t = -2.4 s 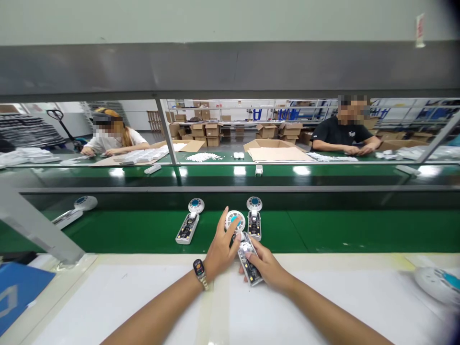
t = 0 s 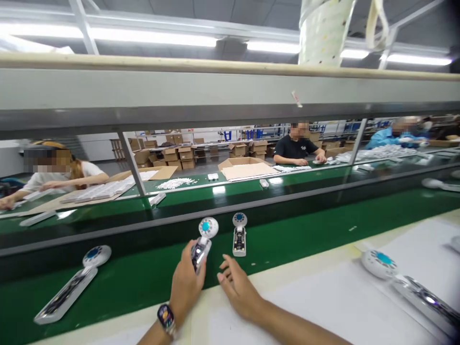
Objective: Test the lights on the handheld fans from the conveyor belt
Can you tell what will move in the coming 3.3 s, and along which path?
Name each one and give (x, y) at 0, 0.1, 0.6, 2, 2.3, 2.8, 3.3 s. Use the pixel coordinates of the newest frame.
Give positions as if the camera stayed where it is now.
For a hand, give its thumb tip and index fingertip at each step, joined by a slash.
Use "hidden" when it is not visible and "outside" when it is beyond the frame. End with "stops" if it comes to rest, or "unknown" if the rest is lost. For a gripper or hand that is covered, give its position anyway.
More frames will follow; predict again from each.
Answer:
white handheld fan with teal center: (203, 244) (223, 253) (227, 263) (220, 284) stops
left hand: (203, 259)/(195, 241) (215, 270)/(211, 249) (213, 260)/(205, 241) (214, 264)/(216, 248) stops
right hand: (223, 274)/(221, 256) (218, 275)/(218, 255) (221, 275)/(222, 255) (219, 287)/(217, 266) stops

